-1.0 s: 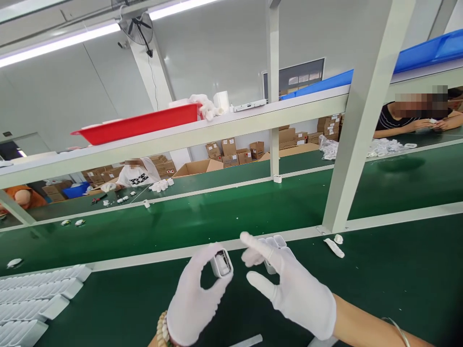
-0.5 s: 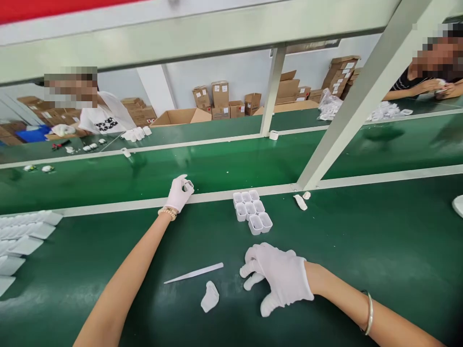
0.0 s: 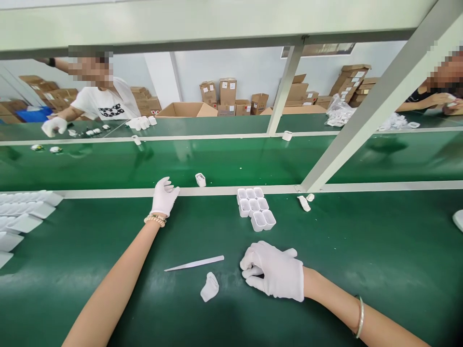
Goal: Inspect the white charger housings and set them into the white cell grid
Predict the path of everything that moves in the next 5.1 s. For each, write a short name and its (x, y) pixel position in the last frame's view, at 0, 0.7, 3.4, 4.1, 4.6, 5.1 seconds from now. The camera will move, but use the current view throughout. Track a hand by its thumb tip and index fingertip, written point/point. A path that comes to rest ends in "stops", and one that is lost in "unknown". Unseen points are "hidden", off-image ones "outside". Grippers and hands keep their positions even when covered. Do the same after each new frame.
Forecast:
left hand: (178, 190)/(170, 178) (180, 191)/(176, 179) (181, 192)/(179, 179) stops
right hand: (255, 283)/(261, 273) (244, 274)/(238, 276) (247, 269)/(245, 275) (248, 273)/(241, 267) (248, 266)/(255, 275) (247, 265)/(247, 270)

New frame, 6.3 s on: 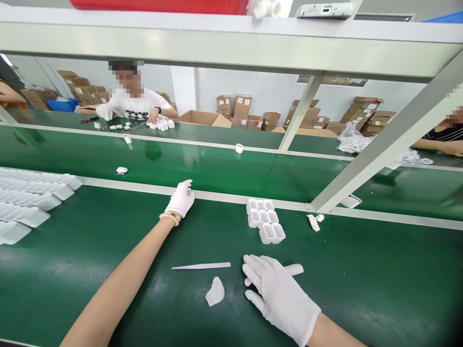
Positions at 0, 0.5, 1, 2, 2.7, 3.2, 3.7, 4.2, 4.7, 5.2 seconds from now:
white charger housing: (255, 218) (255, 218) (255, 218) (255, 218) (255, 218) (255, 218) (255, 218) (252, 218) (225, 221) (222, 216)
white insert with circuit board: (122, 171) (122, 171) (122, 171) (122, 171) (122, 171) (122, 171) (122, 171) (122, 171) (122, 171) (213, 180)
thick white stick: (291, 270) (284, 266) (286, 275) (289, 274) (290, 279) (289, 283) (280, 275) (277, 277) hidden hidden
left hand: (191, 195)/(192, 181) (192, 195)/(193, 182) (192, 195)/(192, 182) (191, 195)/(193, 182) (192, 195)/(193, 182) (192, 195)/(194, 182) (191, 195)/(192, 183) (245, 229)/(248, 220) (229, 229)/(225, 229) (225, 229)/(228, 210)
right hand: (248, 289)/(243, 270) (240, 298)/(240, 268) (245, 308)/(241, 283) (243, 310)/(240, 273) (245, 313)/(247, 280) (240, 321)/(245, 279) (233, 329)/(236, 284) (236, 295)/(226, 276) (242, 261)/(227, 242) (217, 188)/(217, 185)

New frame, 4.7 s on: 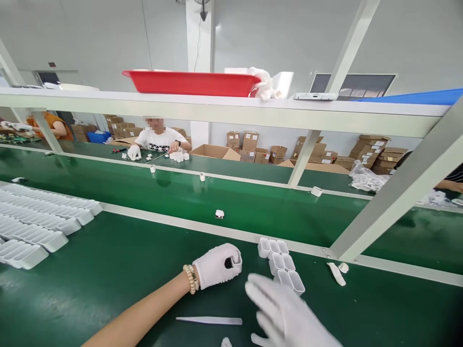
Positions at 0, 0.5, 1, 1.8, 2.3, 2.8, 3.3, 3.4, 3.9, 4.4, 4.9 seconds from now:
white charger housing: (234, 260) (231, 254) (227, 235) (237, 249) (238, 253) (239, 246) (246, 251) (251, 251) (250, 255) (254, 256) (226, 223)
white insert with circuit board: (220, 214) (227, 215) (254, 211) (264, 249) (259, 252) (254, 246) (255, 252) (263, 249) (261, 257) (261, 256) (227, 223)
left hand: (238, 270)/(235, 271) (235, 271)/(238, 248) (225, 246)/(232, 227) (224, 255)/(242, 253) (229, 260)/(245, 261) (231, 256)/(239, 238) (232, 255)/(237, 236) (231, 251)/(239, 243) (230, 253)/(239, 258) (232, 253)/(245, 252) (220, 232)/(221, 221)
right hand: (254, 316)/(237, 287) (226, 221)/(226, 217) (251, 223)/(248, 209) (255, 268)/(246, 270) (249, 267)/(241, 249) (238, 272)/(232, 245) (241, 274)/(234, 241) (242, 271)/(240, 234) (245, 263)/(235, 237) (235, 263)/(234, 233) (247, 333)/(246, 327)

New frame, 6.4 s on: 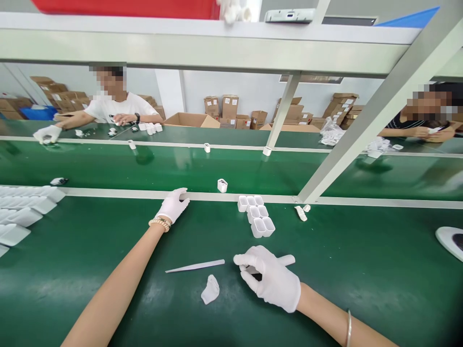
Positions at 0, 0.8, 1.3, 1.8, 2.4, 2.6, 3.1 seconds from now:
right hand: (242, 273)/(232, 271) (248, 271)/(252, 278) (250, 290)/(241, 276) unknown

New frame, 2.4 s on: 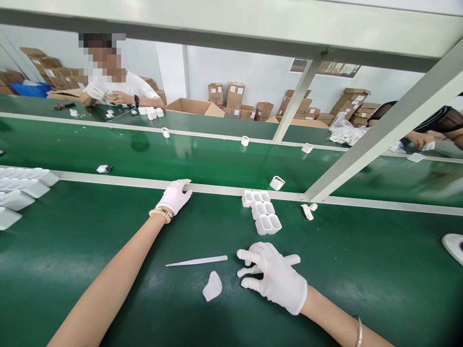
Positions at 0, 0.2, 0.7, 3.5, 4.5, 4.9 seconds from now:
white charger housing: (247, 198) (247, 198) (247, 198) (243, 198) (217, 200) (216, 198)
white insert with circuit board: (104, 169) (104, 169) (104, 169) (104, 169) (190, 166) (233, 187)
left hand: (190, 191)/(190, 181) (189, 191)/(190, 182) (188, 191)/(190, 182) (246, 212)/(242, 206) (225, 211)/(222, 202) (217, 206)/(226, 188)
right hand: (245, 283)/(237, 262) (242, 274)/(231, 256) (247, 275)/(252, 274) (248, 232)/(259, 256) (204, 166)/(208, 167) (238, 204)/(233, 187)

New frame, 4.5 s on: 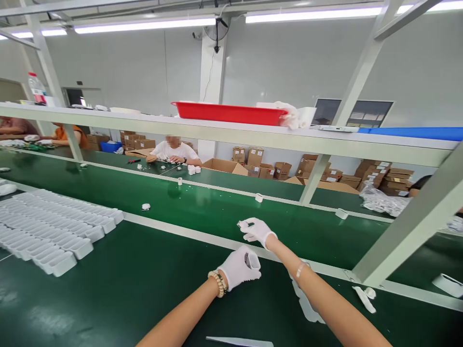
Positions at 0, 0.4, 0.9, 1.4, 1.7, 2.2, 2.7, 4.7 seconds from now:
white charger housing: (252, 261) (277, 257) (303, 257) (314, 258) (331, 262) (284, 241) (317, 248) (317, 248)
white charger housing: (297, 266) (297, 266) (297, 266) (297, 266) (297, 266) (297, 266) (297, 266) (240, 240)
white insert with circuit board: (243, 226) (284, 260) (278, 270) (274, 268) (266, 265) (255, 240) hidden hidden
white insert with circuit board: (146, 206) (146, 206) (146, 206) (146, 206) (146, 206) (146, 206) (146, 206) (244, 215)
left hand: (259, 277)/(255, 265) (258, 269)/(268, 250) (262, 271)/(275, 260) (264, 273)/(277, 261) (263, 274)/(268, 255) (257, 250)/(256, 238) (270, 262)/(278, 257) (247, 251)/(250, 238)
right hand: (239, 222)/(241, 223) (282, 271)/(274, 250) (278, 284)/(264, 259) (277, 282)/(272, 250) (263, 291)/(264, 285) (350, 235)/(338, 214) (374, 225)/(359, 209) (247, 223)/(248, 213)

